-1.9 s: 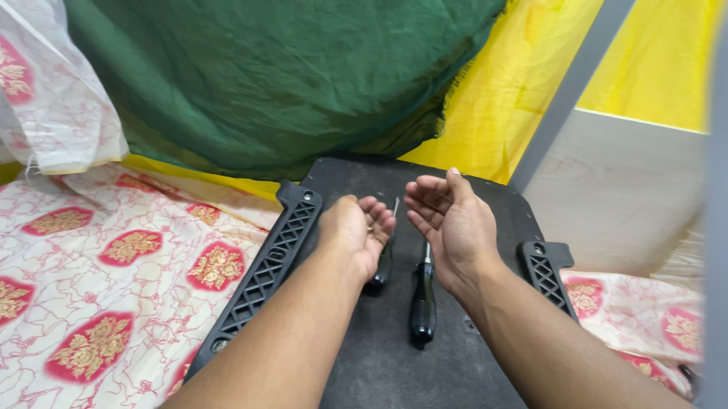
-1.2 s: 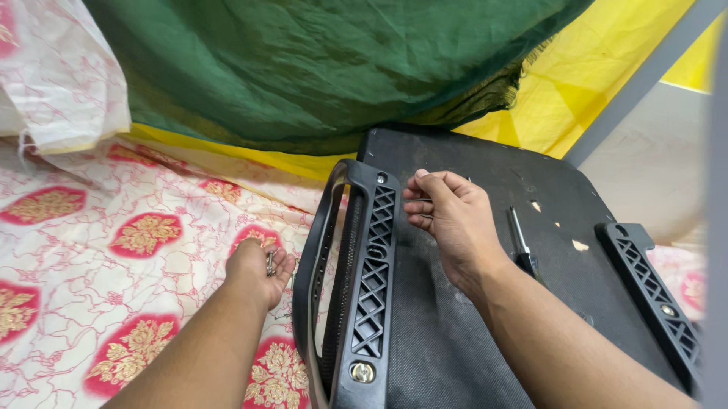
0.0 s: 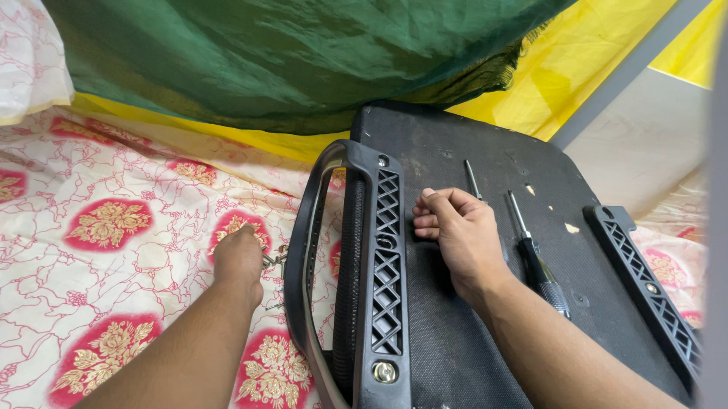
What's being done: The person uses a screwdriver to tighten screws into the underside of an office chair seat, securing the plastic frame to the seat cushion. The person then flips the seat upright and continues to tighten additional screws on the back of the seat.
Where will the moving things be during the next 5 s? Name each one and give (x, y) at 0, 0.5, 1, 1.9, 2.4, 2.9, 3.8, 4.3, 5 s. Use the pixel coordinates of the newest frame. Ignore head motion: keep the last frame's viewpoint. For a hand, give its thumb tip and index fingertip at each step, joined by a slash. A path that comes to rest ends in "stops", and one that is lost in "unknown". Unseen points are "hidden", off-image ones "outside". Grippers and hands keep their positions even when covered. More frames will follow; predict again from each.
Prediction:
black office chair seat with armrests: (495, 256) (495, 256) (495, 256) (495, 256) (495, 256) (495, 256) (495, 256) (504, 271) (481, 265)
black-handled flat screwdriver: (474, 187) (474, 187) (504, 222) (639, 276) (565, 330) (550, 321) hidden hidden hidden
black-handled long screwdriver: (532, 257) (532, 257) (510, 265) (647, 276) (570, 334) (555, 328) hidden hidden hidden
left hand: (249, 226)/(255, 232) (397, 155)/(386, 155) (499, 246)/(458, 231) (600, 260)/(578, 243) (600, 274)/(575, 240) (600, 275)/(574, 241) (525, 251)/(508, 231) (436, 229)/(416, 203) (359, 221)/(324, 249)
right hand: (426, 191)/(418, 205) (484, 199)/(486, 197) (498, 257)/(498, 252) (619, 264)/(614, 270) (550, 337)/(548, 345) (535, 334)/(553, 338) (584, 257)/(566, 279) (569, 277)/(564, 297) (572, 271)/(563, 291)

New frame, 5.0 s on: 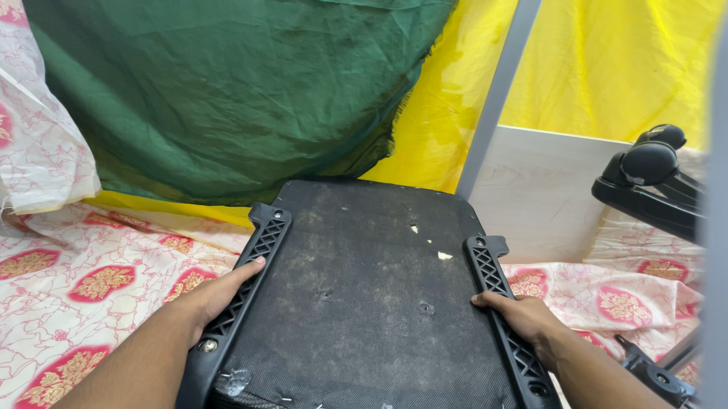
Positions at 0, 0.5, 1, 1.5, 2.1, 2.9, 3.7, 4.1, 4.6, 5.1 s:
black office chair seat with armrests: (370, 293) (377, 279) (362, 250) (374, 225) (356, 238) (367, 240) (357, 250) (385, 263) (394, 240) (403, 252)
left hand: (264, 262)/(255, 291) (250, 230)/(255, 253) (239, 112)/(234, 147) (238, 31)/(255, 66) (175, 219)/(238, 163) (302, 209)/(301, 167) (315, 220)/(275, 173) (360, 201)/(330, 160) (410, 215)/(362, 148) (451, 239)/(393, 153)
right hand: (475, 299)/(482, 323) (490, 281)/(492, 303) (492, 280)/(477, 298) (495, 290)/(469, 309) (478, 292)/(456, 312) (493, 309)/(464, 337) (494, 328)/(473, 355) (473, 352)/(441, 366) (415, 371)/(383, 396) (389, 376)/(365, 398)

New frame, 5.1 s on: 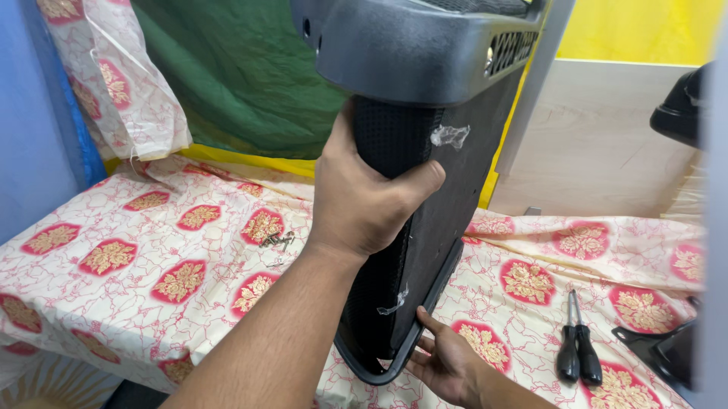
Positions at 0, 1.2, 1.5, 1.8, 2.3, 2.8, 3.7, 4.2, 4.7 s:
black office chair seat with armrests: (427, 193) (432, 196) (428, 205) (428, 218) (425, 230) (425, 231) (425, 231) (398, 241) (395, 260)
left hand: (435, 163)/(395, 95) (394, 249)/(359, 183) (392, 265)/(355, 202) (387, 285)/(351, 233) (387, 287)/(350, 244) (388, 290)/(356, 250) (387, 290)/(352, 251) (373, 297)/(334, 233) (377, 299)/(231, 193)
right hand: (420, 308)/(400, 324) (429, 236)/(447, 229) (425, 247)/(447, 232) (423, 258)/(442, 237) (529, 298)/(522, 303) (568, 357)/(571, 361) (561, 324)/(551, 328) (541, 340)/(512, 367) outside

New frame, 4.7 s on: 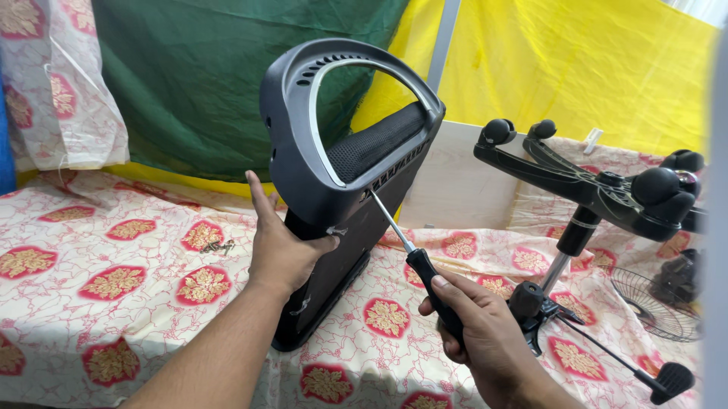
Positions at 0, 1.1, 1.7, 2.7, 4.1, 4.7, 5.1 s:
black office chair seat with armrests: (347, 216) (374, 208) (376, 206) (379, 205) (375, 205) stops
black-handled long screwdriver: (423, 268) (503, 244) (517, 243) (514, 231) (481, 228) (490, 228) (480, 225)
left hand: (336, 242)/(242, 173) (366, 214)/(338, 143) (372, 215)/(325, 143) (364, 213)/(327, 145) (352, 213)/(272, 149) stops
right hand: (438, 279)/(425, 306) (445, 245)/(425, 246) (451, 248)/(433, 252) (453, 238)/(448, 267) (442, 247)/(425, 232) (456, 238)/(431, 255) (440, 252)/(432, 235)

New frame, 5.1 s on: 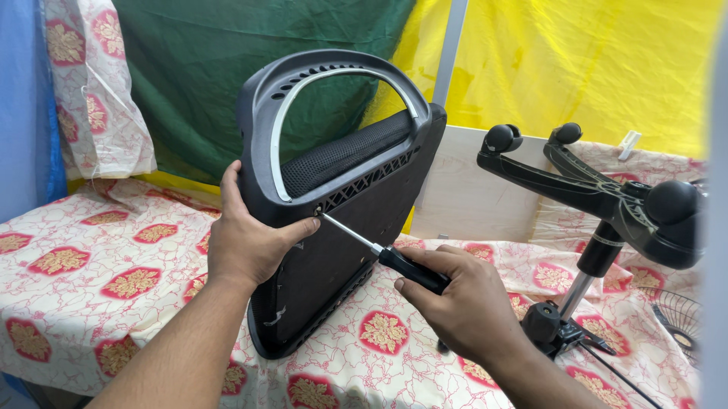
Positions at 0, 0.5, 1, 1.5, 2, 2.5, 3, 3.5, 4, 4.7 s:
right hand: (399, 282)/(399, 260) (429, 273)/(411, 280) (403, 293)/(400, 270) (412, 300)/(403, 266) (420, 293)/(413, 279) (422, 276)/(412, 283) (422, 270)/(409, 284) (444, 269)/(425, 268) (437, 264)/(423, 295) (440, 278)/(434, 268)

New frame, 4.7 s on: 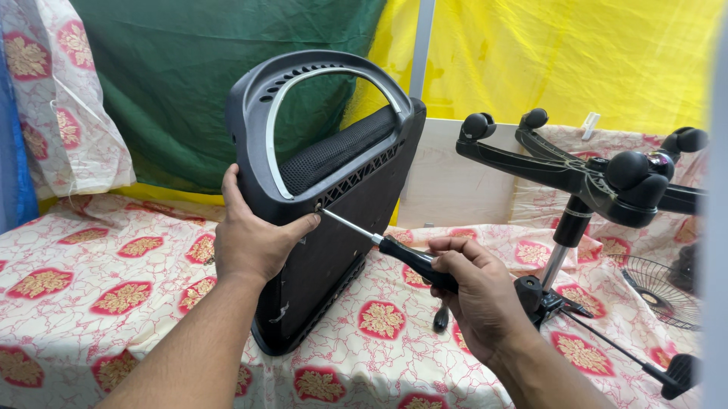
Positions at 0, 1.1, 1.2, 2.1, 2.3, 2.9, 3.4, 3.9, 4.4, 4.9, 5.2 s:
right hand: (438, 258)/(431, 250) (421, 251)/(415, 275) (419, 259)/(413, 264) (417, 260)/(419, 267) (417, 267)/(417, 262) (407, 273)/(401, 261) (407, 270)/(404, 262) (412, 256)/(409, 268) (414, 259)/(408, 269) (412, 253)/(416, 281) (403, 291)/(398, 255)

